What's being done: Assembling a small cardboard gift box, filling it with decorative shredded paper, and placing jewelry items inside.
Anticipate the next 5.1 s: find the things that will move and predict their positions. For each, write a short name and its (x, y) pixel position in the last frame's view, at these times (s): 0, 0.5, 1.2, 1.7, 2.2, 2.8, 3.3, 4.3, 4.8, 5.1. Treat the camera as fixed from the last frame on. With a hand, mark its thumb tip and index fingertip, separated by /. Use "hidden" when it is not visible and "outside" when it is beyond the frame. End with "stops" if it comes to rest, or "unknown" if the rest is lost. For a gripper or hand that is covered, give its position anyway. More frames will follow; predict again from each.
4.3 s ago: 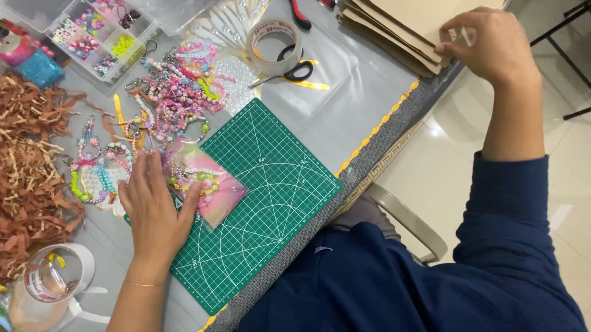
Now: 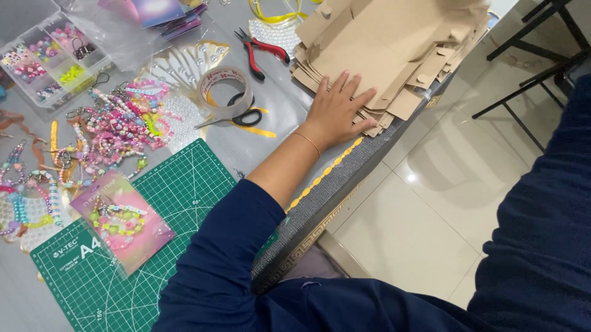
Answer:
brown cardboard gift box blank: hidden hidden outside (22, 273) (82, 258) (103, 252) (100, 277) (69, 282) (57, 281) (28, 295)
pink plastic pouch with beaded jewelry: (122, 221) (122, 221) (122, 221) (122, 221) (186, 116) (185, 78) (135, 122) stops
left hand: (379, 121)/(374, 92) (326, 67)/(336, 49) outside outside (18, 303)/(53, 297) (41, 241)/(40, 239) (58, 231)/(73, 223) (152, 255)/(128, 208) (155, 255)/(122, 206) (122, 251)/(98, 209)

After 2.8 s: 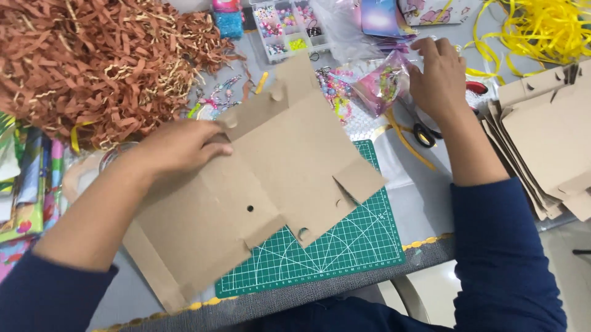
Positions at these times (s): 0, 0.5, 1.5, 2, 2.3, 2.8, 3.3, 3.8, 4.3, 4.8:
brown cardboard gift box blank: (259, 184) (253, 202) (239, 194) (236, 188) (218, 186) (217, 188) (224, 192) (232, 190) (226, 178) (227, 174)
pink plastic pouch with beaded jewelry: (383, 83) (374, 100) stops
left hand: (233, 152)/(224, 150) (242, 151)/(247, 151) (305, 208)/(309, 161) (308, 210)/(307, 157) (287, 192)/(288, 150) (284, 299)/(270, 255) (294, 302)/(280, 245) (293, 242)/(288, 252) (309, 225)/(303, 242) (306, 224)/(303, 236)
right hand: (409, 68)/(413, 50) (366, 141)/(343, 122) (357, 126)/(361, 123) (354, 131)/(355, 123) (318, 173)/(311, 168) (308, 211)/(296, 193) (328, 234)/(343, 229) (323, 211)/(341, 214) (323, 232)/(325, 219) (322, 220)/(323, 219)

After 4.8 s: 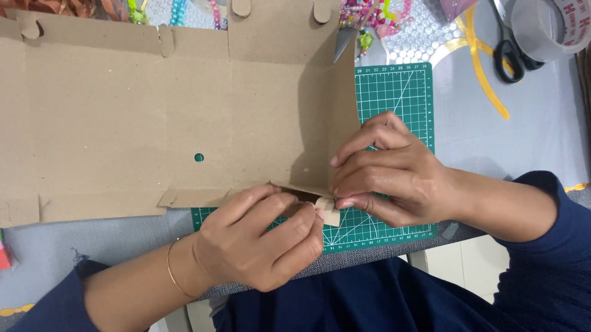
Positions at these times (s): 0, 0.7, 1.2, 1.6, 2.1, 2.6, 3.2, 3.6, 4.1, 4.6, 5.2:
brown cardboard gift box blank: (185, 120) (171, 115) (172, 119) (173, 117) (169, 118) (177, 120) (189, 144) (240, 145) (268, 79) (246, 100) (232, 91)
left hand: (314, 212)/(308, 224) (314, 213)/(308, 217) (309, 216)/(301, 226) (311, 215)/(298, 227) (313, 195)/(304, 207) (320, 210)/(313, 203) (324, 243)/(319, 237) (334, 291)/(320, 285) (184, 132)/(215, 128) (202, 200)/(227, 167) (243, 222)/(248, 232)
right hand: (339, 203)/(339, 197) (335, 199)/(331, 192) (333, 198)/(329, 197) (333, 195)/(332, 197) (318, 224)/(328, 194) (323, 205)/(329, 205) (342, 237)/(336, 196) (387, 203)/(391, 170) (372, 175)/(368, 178) (350, 162)/(346, 146) (344, 121)/(331, 107)

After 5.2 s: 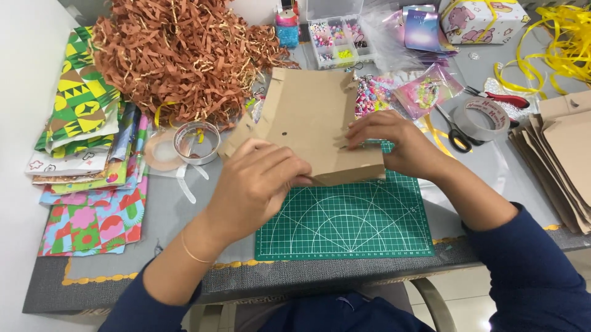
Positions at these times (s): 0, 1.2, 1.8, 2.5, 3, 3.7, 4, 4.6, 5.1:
brown cardboard gift box blank: (305, 127) (334, 104) (342, 101) (342, 100) (340, 100) (341, 99) (334, 105) (336, 109) (329, 110)
left hand: (307, 173)/(310, 176) (294, 153)/(293, 153) (300, 155)/(305, 148) (301, 154)/(300, 151) (302, 151)/(296, 152) (302, 153)/(296, 156) (283, 148)/(278, 151) (308, 143)/(321, 147) (317, 149)/(324, 155)
right hand: (357, 157)/(349, 146) (330, 166)/(325, 167) (314, 158)/(313, 161) (308, 155)/(310, 160) (306, 156)/(308, 160) (307, 152)/(306, 150) (359, 166)/(350, 131) (362, 156)/(357, 149) (346, 140)/(349, 138)

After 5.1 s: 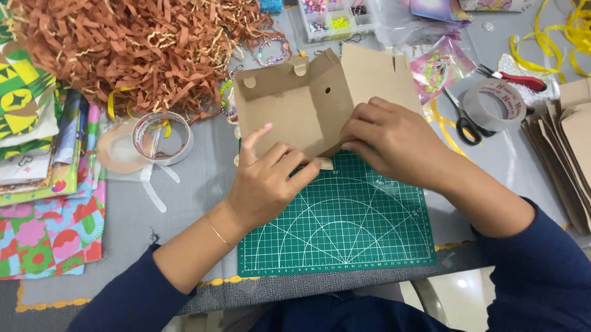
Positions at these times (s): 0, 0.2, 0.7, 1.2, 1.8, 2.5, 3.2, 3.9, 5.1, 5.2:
brown cardboard gift box blank: (323, 106) (311, 104) (310, 104) (307, 105) (308, 101) (304, 99) (307, 100) (298, 138) (305, 136) (309, 137)
left hand: (309, 155)/(318, 162) (312, 154)/(314, 165) (301, 157)/(297, 169) (296, 155)/(294, 169) (300, 160)/(296, 158) (284, 153)/(291, 129) (288, 156)/(292, 132) (246, 121)/(236, 103) (296, 179)/(294, 179) (305, 186)/(301, 186)
right hand: (344, 141)/(347, 139) (325, 142)/(329, 142) (319, 149)/(313, 150) (314, 151)/(313, 153) (310, 161)/(305, 148) (306, 152)/(301, 148) (305, 149)/(303, 147) (334, 162)/(341, 174) (354, 188)/(355, 176) (335, 193)/(331, 175)

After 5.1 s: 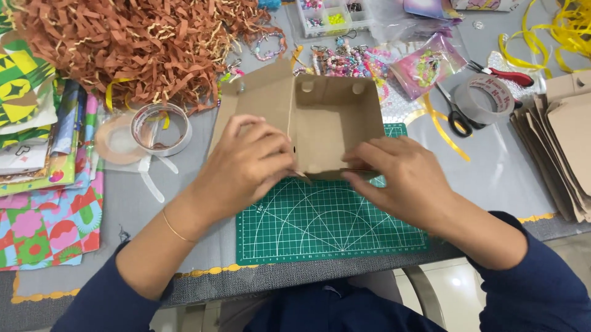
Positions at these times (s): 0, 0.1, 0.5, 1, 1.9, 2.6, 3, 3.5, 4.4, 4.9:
brown cardboard gift box blank: (300, 124) (304, 126) (307, 118) (310, 123) (317, 117) (313, 113) (315, 118) (317, 116) (336, 87) (324, 94)
left hand: (292, 167)/(289, 166) (301, 174)/(296, 173) (288, 156)/(278, 161) (303, 163)/(308, 163) (321, 160)/(323, 164) (320, 155)/(325, 156) (324, 156)/(322, 161) (323, 155)/(320, 160) (276, 166)/(274, 138) (285, 161)/(282, 161)
right hand: (347, 176)/(348, 164) (330, 180)/(325, 163) (347, 165)/(336, 170) (328, 183)/(329, 188) (329, 169)/(334, 178) (329, 165)/(335, 174) (333, 175)/(333, 170) (345, 169)/(337, 162) (377, 123)/(358, 121) (325, 161)/(320, 155)

